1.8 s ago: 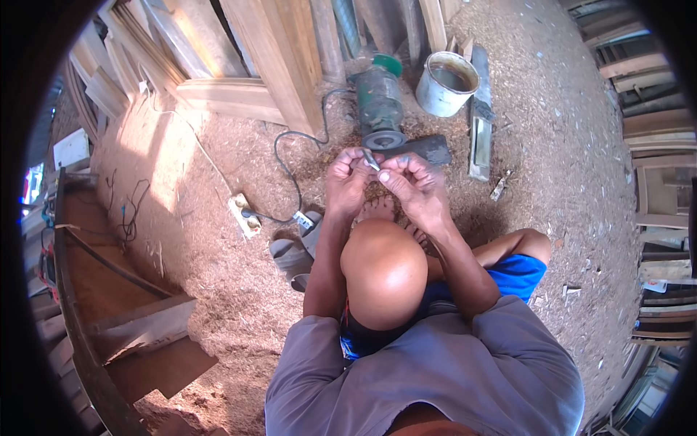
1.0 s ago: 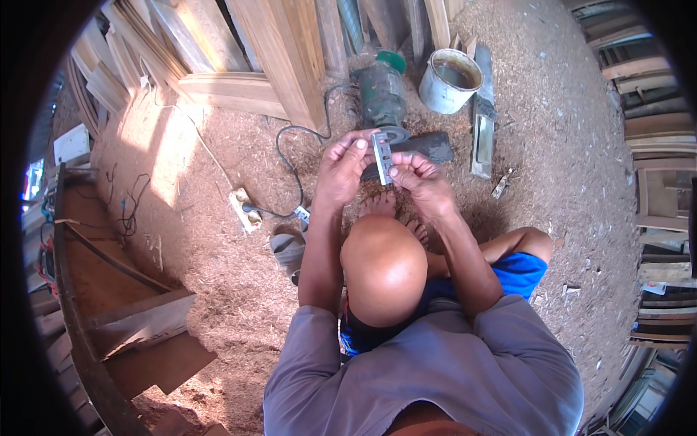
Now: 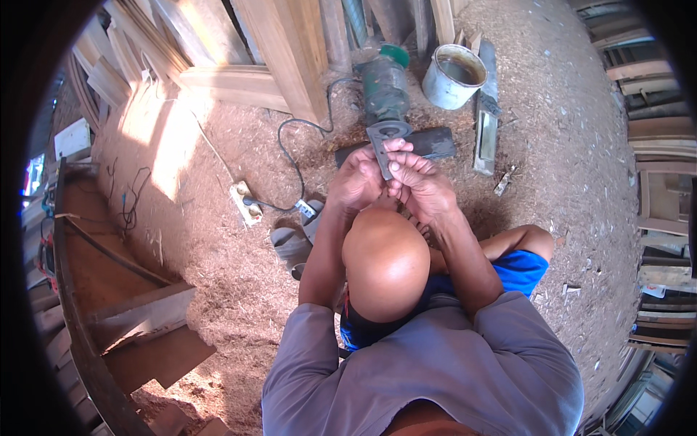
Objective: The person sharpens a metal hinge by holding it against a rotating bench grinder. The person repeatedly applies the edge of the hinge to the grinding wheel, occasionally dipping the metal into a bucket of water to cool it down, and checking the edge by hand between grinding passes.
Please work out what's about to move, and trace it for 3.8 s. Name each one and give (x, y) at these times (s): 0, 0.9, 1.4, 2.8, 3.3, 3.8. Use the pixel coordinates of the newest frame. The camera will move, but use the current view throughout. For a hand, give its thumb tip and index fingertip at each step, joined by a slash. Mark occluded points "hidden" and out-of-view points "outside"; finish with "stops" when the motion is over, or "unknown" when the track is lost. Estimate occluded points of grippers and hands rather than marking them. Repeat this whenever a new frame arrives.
flat slotted metal hinge plate: (381, 156) (380, 158) (379, 160) (402, 156) (428, 138) (427, 141)
left hand: (363, 162)/(401, 144) (371, 160)/(396, 152) (365, 155)/(391, 150) (381, 134)/(390, 117) (415, 124)/(419, 121) (415, 130)/(417, 133)
right hand: (393, 165)/(386, 157) (395, 167)/(388, 160) (395, 170)/(388, 163) (417, 164)/(412, 155) (441, 156)/(441, 144) (438, 156)/(437, 147)

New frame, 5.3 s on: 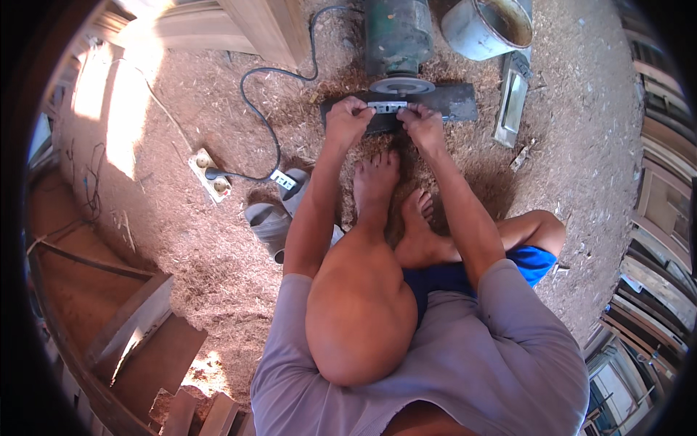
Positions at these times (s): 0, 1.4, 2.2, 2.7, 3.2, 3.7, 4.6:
flat slotted metal hinge plate: (387, 107) (392, 96) (393, 96) (388, 95) (394, 96) (389, 95) (396, 96)
left hand: (369, 109)/(362, 110) (377, 96)/(374, 97) (376, 96)/(373, 96) (373, 96)/(371, 95) (380, 96)/(377, 97) stops
right hand: (401, 113)/(403, 113) (406, 98)/(406, 100) (406, 99)/(406, 100) (403, 98)/(402, 99) (409, 98)/(409, 99) stops

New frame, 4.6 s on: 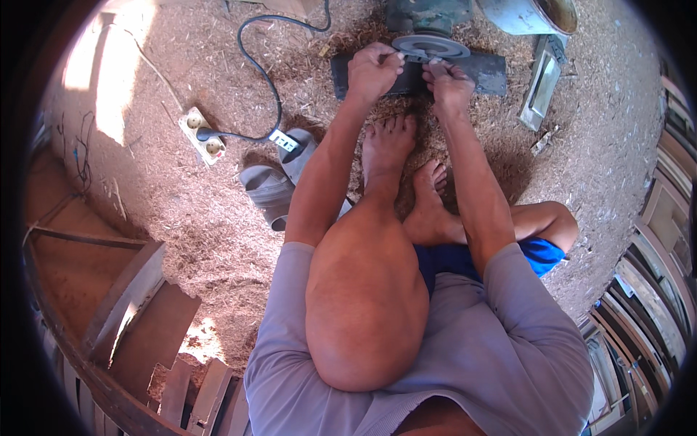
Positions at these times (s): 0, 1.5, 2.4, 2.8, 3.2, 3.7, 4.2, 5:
flat slotted metal hinge plate: (416, 58) (408, 57) (428, 113) (466, 114) (450, 133) (436, 136) (425, 146) (473, 105)
left hand: (396, 56)/(393, 56) (389, 54)/(388, 56) (418, 98)/(425, 78) (450, 127)/(461, 102) (447, 147)/(477, 129) (434, 150)/(459, 136) (413, 134)/(443, 126) (399, 129)/(440, 91)
right hand: (431, 62)/(432, 63) (424, 60)/(423, 62) (437, 130)/(432, 125) (468, 134)/(463, 126) (457, 149)/(451, 147) (449, 151)/(441, 148) (442, 161)/(431, 153) (484, 122)/(480, 110)

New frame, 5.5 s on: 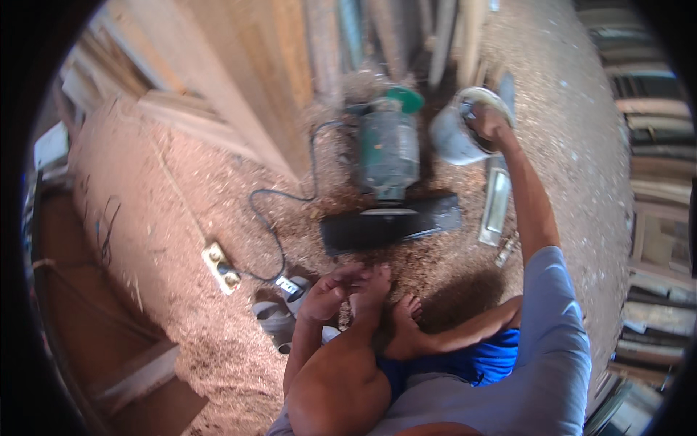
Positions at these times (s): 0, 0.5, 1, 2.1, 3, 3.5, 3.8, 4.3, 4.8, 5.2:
flat slotted metal hinge plate: (468, 111) (455, 128) (431, 158) (426, 260) (418, 292) (405, 302) (405, 303) (406, 301) stops
left hand: (341, 289)/(361, 265) (334, 290)/(352, 265) (345, 261)/(345, 247) (421, 259)/(423, 252) (394, 284)/(421, 262) (388, 287)/(407, 278) (380, 292)/(405, 279) (383, 296)/(414, 276) (403, 323)/(429, 298) (404, 318)/(429, 296)
right hand: (476, 117)/(480, 110) (481, 117)/(485, 118) (435, 160)/(432, 152) (430, 268)/(427, 264) (429, 299)/(421, 293) (422, 312)/(413, 307) (421, 314)/(412, 307) (424, 313)/(416, 307) (419, 306)/(410, 298) (421, 305)/(412, 298)

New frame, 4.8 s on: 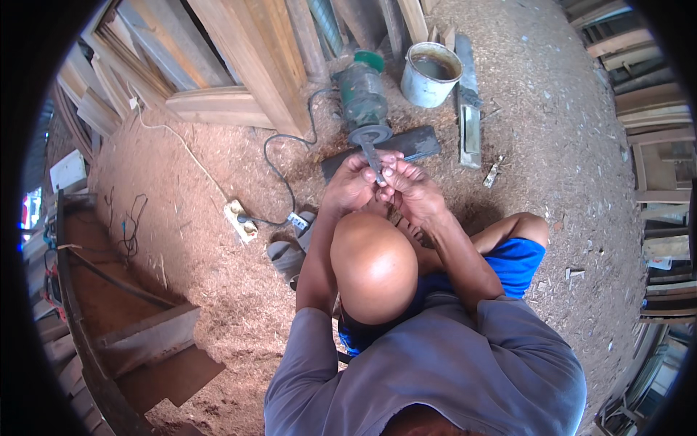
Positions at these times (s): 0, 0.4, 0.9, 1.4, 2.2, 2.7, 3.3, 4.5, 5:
flat slotted metal hinge plate: (372, 160) (374, 162) (370, 165) (372, 170) (371, 147) (309, 138) (301, 142) (371, 166) (373, 159)
left hand: (370, 170)/(392, 160) (371, 168)/(392, 161) (365, 167)/(387, 165) (350, 158)/(375, 143) (352, 135)/(353, 120) (295, 135)/(291, 131) (292, 139)/(295, 138) (358, 171)/(355, 169) (360, 164)/(356, 165)
right hand: (386, 169)/(379, 167) (388, 170)/(381, 168) (386, 175)/(381, 174) (387, 179)/(384, 179) (392, 156)/(387, 145) (324, 149)/(320, 137) (312, 149)/(308, 140) (388, 166)/(385, 167) (382, 160)/(385, 159)

